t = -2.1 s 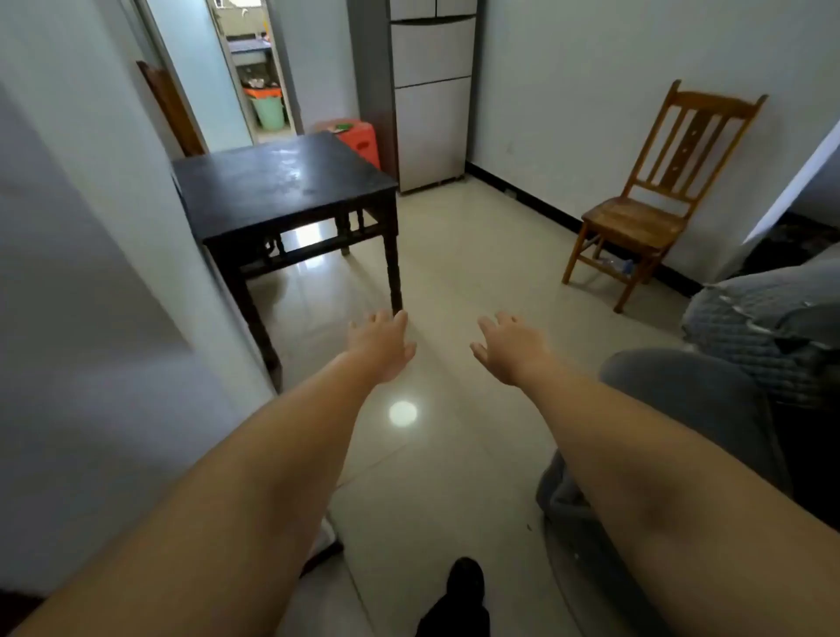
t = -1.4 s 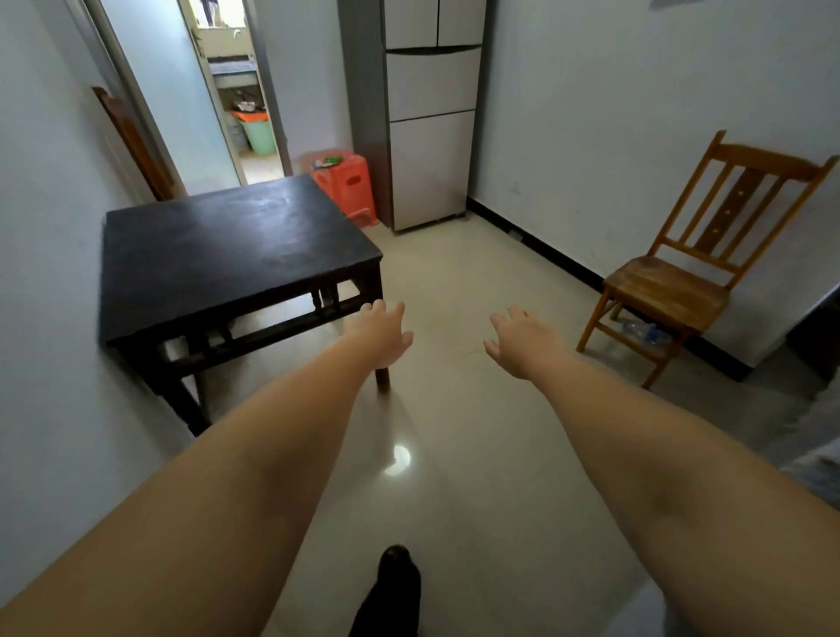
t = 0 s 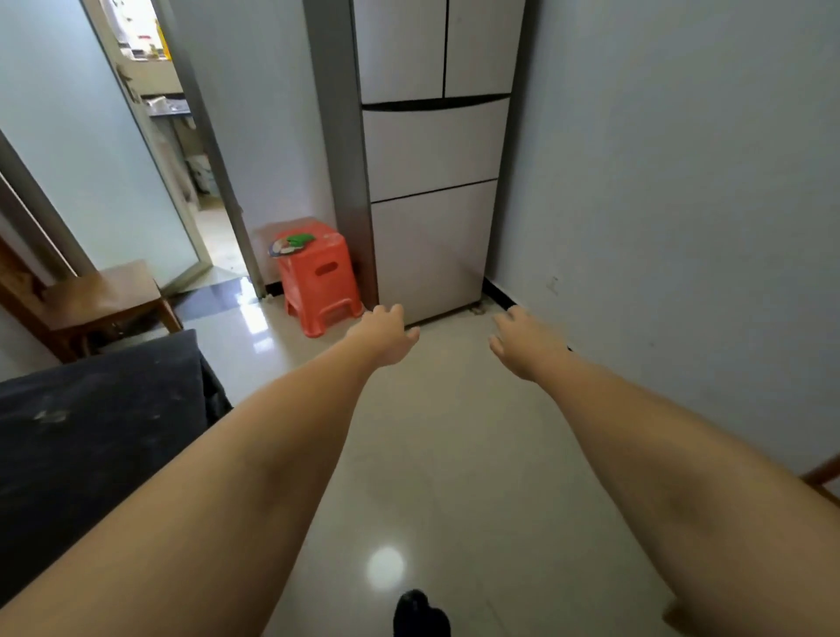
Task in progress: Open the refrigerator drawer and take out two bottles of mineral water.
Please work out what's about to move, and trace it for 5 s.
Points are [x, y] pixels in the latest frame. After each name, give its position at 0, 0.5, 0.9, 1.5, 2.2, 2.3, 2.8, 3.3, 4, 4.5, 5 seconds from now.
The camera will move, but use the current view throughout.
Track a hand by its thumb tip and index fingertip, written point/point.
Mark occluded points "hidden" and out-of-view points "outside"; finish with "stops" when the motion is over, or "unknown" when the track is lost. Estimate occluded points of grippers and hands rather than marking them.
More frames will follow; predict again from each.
middle refrigerator door: [436, 148] [436, 148] [436, 148] [436, 148] [437, 151] [440, 154] [467, 162] [524, 177] [546, 168] [564, 165] [538, 142]
left hand: [415, 328]/[396, 314] [431, 227]/[416, 223] [434, 179]/[420, 179] [375, 136]/[357, 138] [379, 130]/[368, 134] [386, 132]/[374, 137] [439, 122]/[443, 120] [535, 131]/[542, 116] [593, 126]/[596, 113] [543, 138]/[540, 131] [437, 149]/[438, 152]
right hand: [492, 333]/[500, 324] [481, 232]/[487, 230] [481, 179]/[486, 178] [411, 124]/[415, 118] [406, 124]/[405, 116] [413, 126]/[410, 118] [471, 122]/[474, 115] [547, 122]/[546, 134] [608, 125]/[619, 115] [560, 115]/[567, 107] [469, 152]/[464, 155]

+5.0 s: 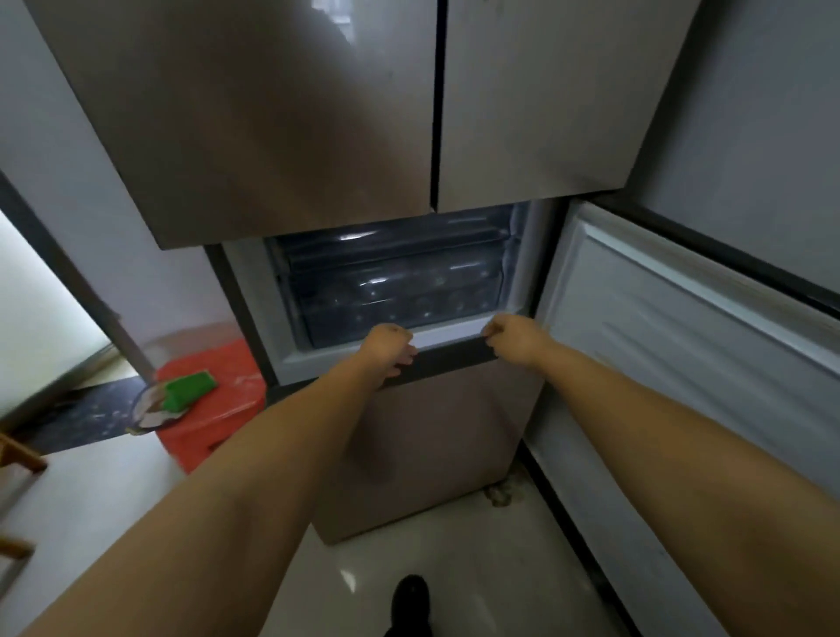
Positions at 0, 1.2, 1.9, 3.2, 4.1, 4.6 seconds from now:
clear plastic refrigerator drawer: [400, 292] [419, 311] [447, 354] [425, 363] stops
water bottle with red and white label: hidden hidden [480, 330] [474, 321] [475, 324] [522, 308]
water bottle with red and white label: hidden hidden [536, 321] [523, 313] [529, 310] [592, 293]
left hand: [410, 336]/[415, 337] [362, 327]/[371, 316] [391, 415]/[401, 400] [496, 325]/[460, 329] [498, 312]/[468, 311] [547, 275]/[528, 292]
right hand: [496, 341]/[483, 339] [481, 312]/[470, 300] [526, 383]/[507, 370] [513, 322]/[529, 316] [508, 296]/[521, 299] [567, 281]/[595, 274]

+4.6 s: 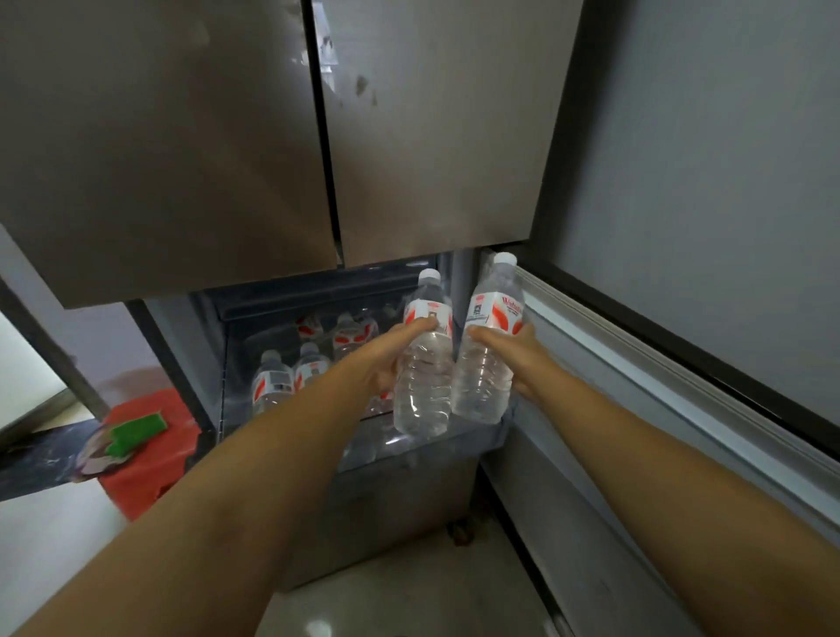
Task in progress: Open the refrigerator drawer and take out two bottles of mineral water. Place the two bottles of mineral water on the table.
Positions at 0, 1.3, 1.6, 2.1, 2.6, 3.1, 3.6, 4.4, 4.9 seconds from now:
water bottle with red and white label: [424, 357] outside outside hidden hidden hidden hidden hidden hidden
water bottle with red and white label: [490, 341] outside hidden hidden hidden hidden hidden hidden hidden
left hand: [444, 326]/[437, 340] outside outside unknown
right hand: [465, 331]/[501, 321] outside unknown

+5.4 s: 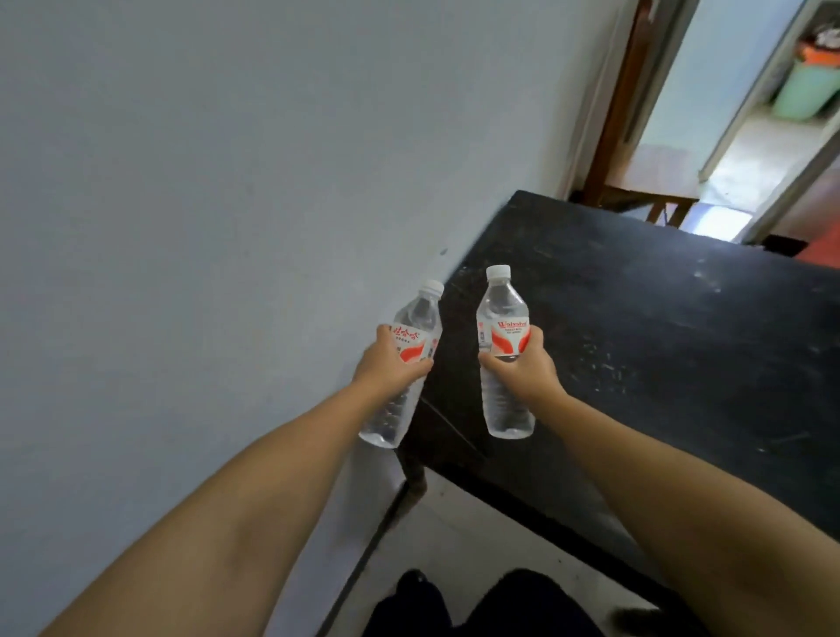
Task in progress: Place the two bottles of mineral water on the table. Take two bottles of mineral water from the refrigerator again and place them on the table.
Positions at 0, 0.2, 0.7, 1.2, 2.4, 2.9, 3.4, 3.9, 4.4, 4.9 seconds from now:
water bottle with red and white label: [404, 365] [435, 305] [526, 198] [522, 181] [514, 196] [514, 196] hidden hidden hidden hidden
water bottle with red and white label: [505, 353] [531, 312] [592, 208] [588, 199] [584, 212] [584, 212] hidden hidden hidden hidden
left hand: [433, 357]/[401, 333] [461, 310]/[437, 286] [541, 214]/[522, 197] [532, 202]/[510, 183] [434, 346]/[427, 344] [347, 432]/[331, 417] outside outside unknown
right hand: [480, 353]/[512, 331] [509, 308]/[543, 296] [572, 216]/[602, 208] [567, 215]/[601, 203] [502, 356]/[504, 361] [408, 412]/[413, 418] [331, 594]/[335, 582] outside unknown

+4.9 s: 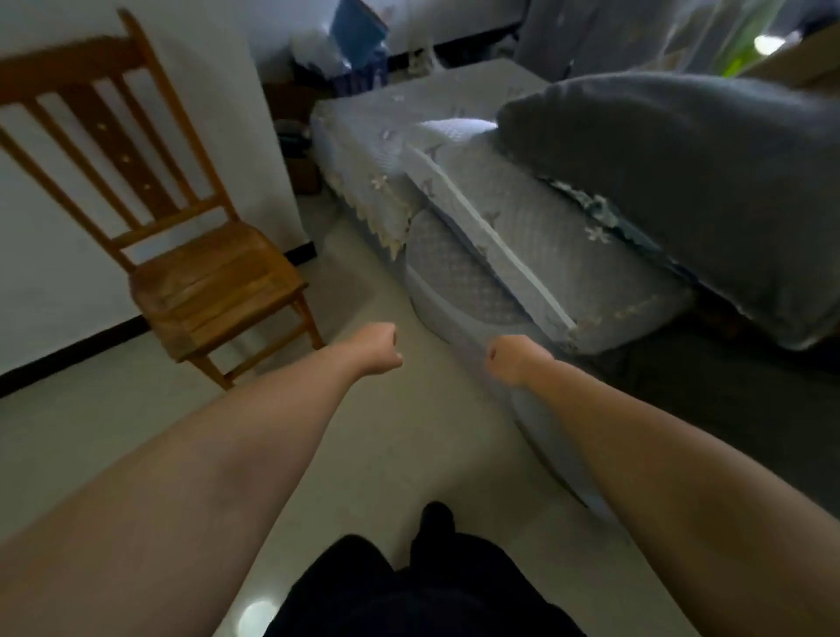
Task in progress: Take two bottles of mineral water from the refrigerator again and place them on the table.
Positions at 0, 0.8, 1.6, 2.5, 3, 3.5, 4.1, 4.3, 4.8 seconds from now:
left hand: [399, 352]/[391, 343] [76, 341]/[69, 339] outside outside unknown
right hand: [497, 360]/[497, 372] [166, 292]/[182, 300] outside outside unknown

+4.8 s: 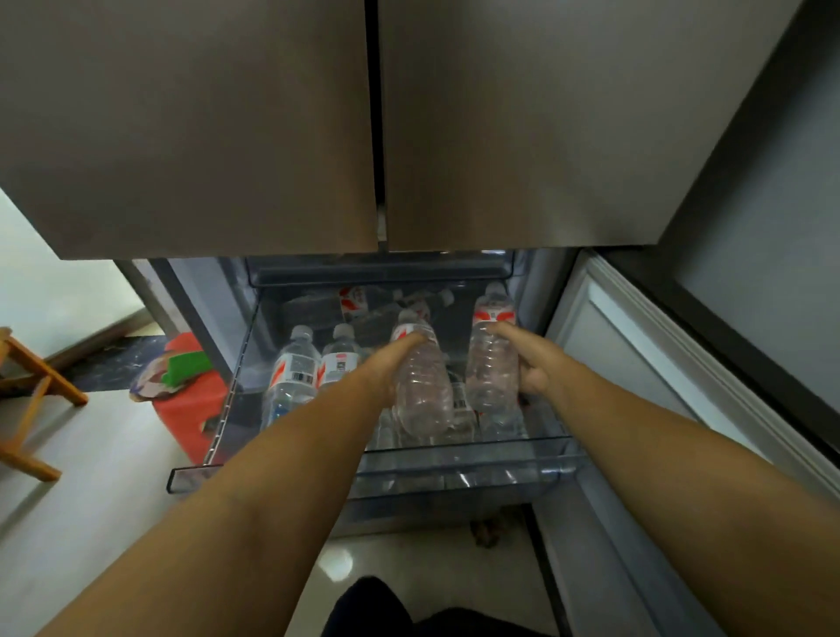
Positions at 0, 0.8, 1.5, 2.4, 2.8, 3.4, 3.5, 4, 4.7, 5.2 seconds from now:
water bottle with red and white label: [420, 377] [475, 507] outside hidden hidden hidden hidden hidden hidden hidden
water bottle with red and white label: [492, 352] [555, 587] outside hidden hidden hidden hidden hidden hidden hidden
left hand: [432, 335]/[426, 353] [507, 502]/[511, 520] outside unknown
right hand: [477, 333]/[476, 339] [539, 537]/[536, 533] outside unknown

